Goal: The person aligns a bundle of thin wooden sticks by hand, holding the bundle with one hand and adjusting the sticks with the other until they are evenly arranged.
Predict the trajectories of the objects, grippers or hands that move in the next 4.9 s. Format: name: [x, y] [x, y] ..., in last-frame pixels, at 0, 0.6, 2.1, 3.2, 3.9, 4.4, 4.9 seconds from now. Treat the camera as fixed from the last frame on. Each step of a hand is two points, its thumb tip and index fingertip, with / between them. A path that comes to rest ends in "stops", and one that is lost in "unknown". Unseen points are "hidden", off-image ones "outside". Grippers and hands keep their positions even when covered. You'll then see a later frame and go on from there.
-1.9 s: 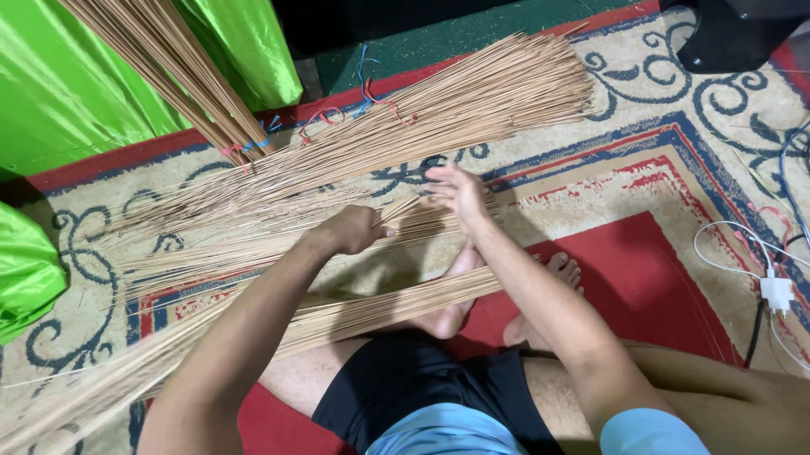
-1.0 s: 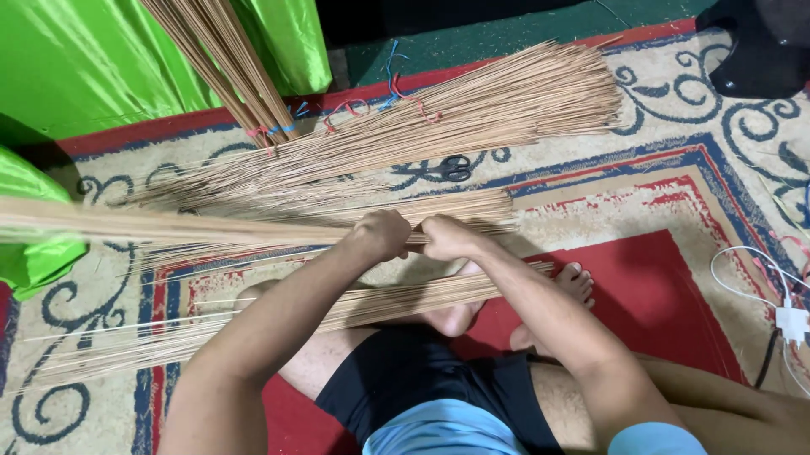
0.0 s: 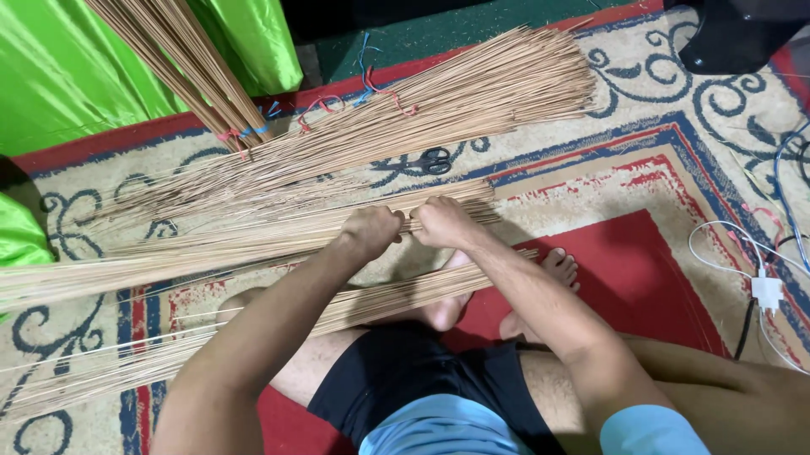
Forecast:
bundle of thin wooden sticks: [209, 259] [212, 260] [218, 265] [230, 253] [231, 254] [213, 258] [201, 266]
left hand: [399, 241]/[389, 228] [377, 229]/[381, 227] [410, 246]/[395, 228] [407, 229]/[385, 221] [384, 226]/[367, 227] [388, 223]/[370, 225] [381, 205]/[359, 205]
right hand: [417, 234]/[423, 227] [456, 158]/[431, 169] [429, 216]/[419, 200] [425, 218]/[423, 211] [459, 234]/[459, 226] [455, 230]/[457, 226] [456, 206]/[451, 205]

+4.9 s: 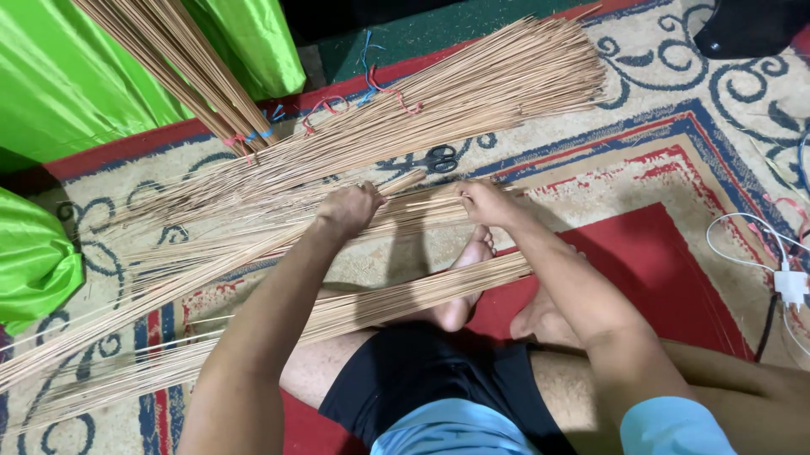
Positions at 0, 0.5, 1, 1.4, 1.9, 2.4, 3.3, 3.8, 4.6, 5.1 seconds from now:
bundle of thin wooden sticks: [209, 270] [194, 330] [189, 340] [170, 377] [185, 358] [199, 341] [195, 334] [312, 365] [211, 286] [217, 257]
left hand: [385, 204]/[363, 205] [396, 212]/[381, 237] [392, 206]/[377, 234] [393, 206]/[385, 235] [421, 220]/[412, 240] [417, 226]/[407, 244] [410, 248]/[397, 259] [388, 314]/[358, 295] [404, 244]/[397, 227] [409, 228]/[399, 225]
right hand: [461, 203]/[457, 202] [419, 212]/[419, 213] [410, 211]/[406, 210] [444, 177]/[447, 182] [480, 147]/[429, 165] [488, 144]/[422, 163] [432, 229]/[416, 219] [397, 260]/[401, 258] [429, 226]/[434, 218] [424, 218]/[426, 208]

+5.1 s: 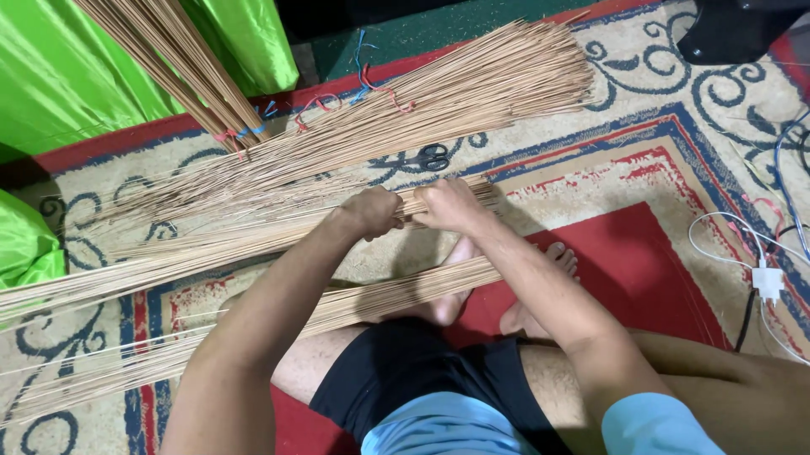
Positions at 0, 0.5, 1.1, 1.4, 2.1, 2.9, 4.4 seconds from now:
bundle of thin wooden sticks: [209, 255] [218, 244] [218, 212] [219, 244] [224, 232] [222, 244] [214, 247]
left hand: [402, 227]/[392, 225] [385, 230]/[382, 225] [390, 231]/[380, 224] [400, 234]/[384, 215] [374, 218]/[379, 219] [381, 225]/[379, 213] [390, 209]/[381, 197]
right hand: [417, 218]/[419, 208] [467, 144]/[418, 164] [420, 231]/[434, 230] [432, 213]/[434, 207] [451, 142]/[411, 164] [462, 219]/[464, 219] [438, 201]/[429, 197]

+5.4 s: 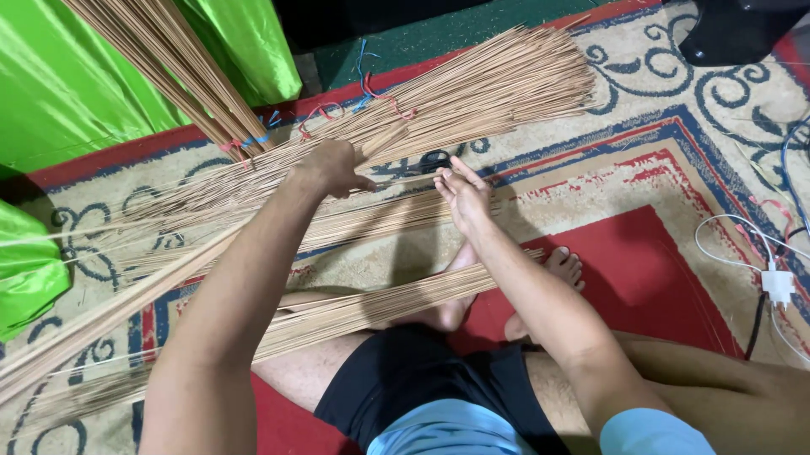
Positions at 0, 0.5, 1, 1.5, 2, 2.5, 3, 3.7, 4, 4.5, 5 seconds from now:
bundle of thin wooden sticks: [190, 265] [200, 304] [206, 347] [216, 354] [322, 309] [203, 292] [224, 287] [235, 273] [237, 278] [269, 312] [289, 288]
left hand: [375, 188]/[351, 190] [397, 199]/[372, 209] [413, 211]/[377, 233] [414, 221]/[387, 229] [398, 233]/[388, 239] [385, 245]/[364, 252] [397, 256]/[387, 254] [392, 247]/[392, 240] [391, 251]/[390, 244] [427, 270]/[420, 251] [417, 277]/[409, 260]
right hand: [444, 172]/[453, 158] [431, 177]/[434, 166] [427, 186]/[433, 177] [424, 187]/[431, 178] [419, 189]/[425, 181] [409, 231]/[410, 173] [430, 242]/[436, 234] [497, 158]/[447, 171] [429, 235]/[433, 206] [472, 254]/[473, 246] [492, 256]/[499, 252]

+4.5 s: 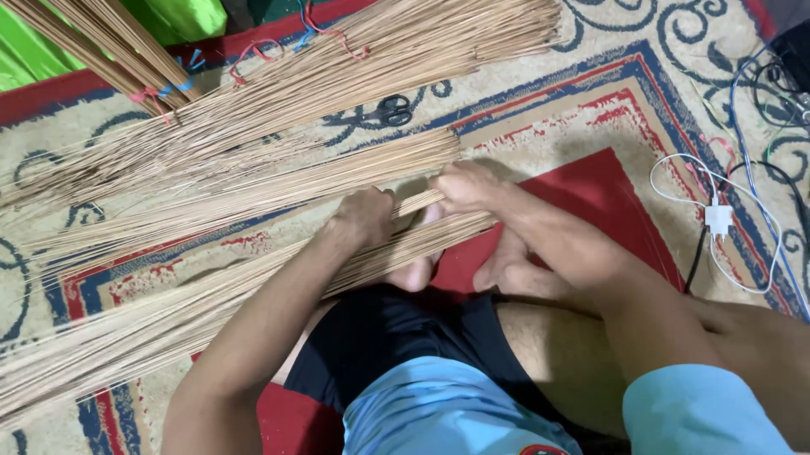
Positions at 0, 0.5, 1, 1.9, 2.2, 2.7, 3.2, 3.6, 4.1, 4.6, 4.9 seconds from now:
bundle of thin wooden sticks: [221, 288] [242, 260] [200, 202] [164, 237] [159, 234] [154, 234] [169, 237] [169, 238] [163, 249] [178, 254] [168, 260]
left hand: [394, 230]/[385, 209] [384, 238]/[373, 220] [371, 205]/[368, 188] [365, 203]/[358, 195] [372, 206]/[348, 195] [348, 202]/[339, 196] [341, 208]/[332, 199] [341, 209]/[333, 202] [309, 211]/[298, 201] [320, 219]/[306, 208] [322, 220]/[309, 209]
right hand: [440, 209]/[440, 200] [461, 209]/[467, 205] [389, 212]/[407, 198] [391, 190]/[397, 185] [392, 190]/[393, 181] [399, 135]/[380, 125] [451, 90]/[398, 107] [453, 100]/[403, 109] [424, 149]/[422, 149] [420, 172]/[419, 171] [421, 174]/[418, 166]

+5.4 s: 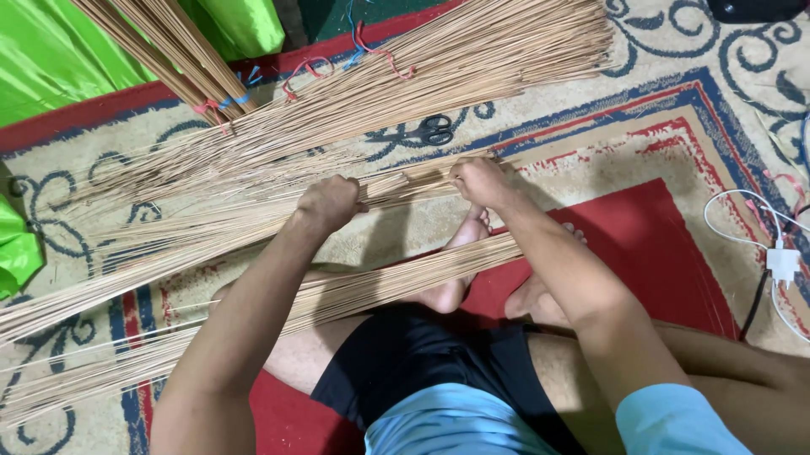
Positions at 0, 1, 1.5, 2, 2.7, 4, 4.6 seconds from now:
bundle of thin wooden sticks: [202, 252] [175, 273] [170, 307] [183, 298] [183, 295] [196, 239] [200, 234]
left hand: [357, 219]/[345, 204] [372, 206]/[350, 193] [364, 197]/[346, 206] [390, 190]/[359, 204] [391, 202]/[359, 201] [400, 233]/[390, 213] [400, 226]/[390, 198]
right hand: [457, 186]/[459, 187] [462, 171]/[457, 162] [449, 150]/[455, 133] [422, 156]/[429, 139] [424, 155]/[428, 147] [454, 128]/[400, 148] [425, 202]/[429, 198]

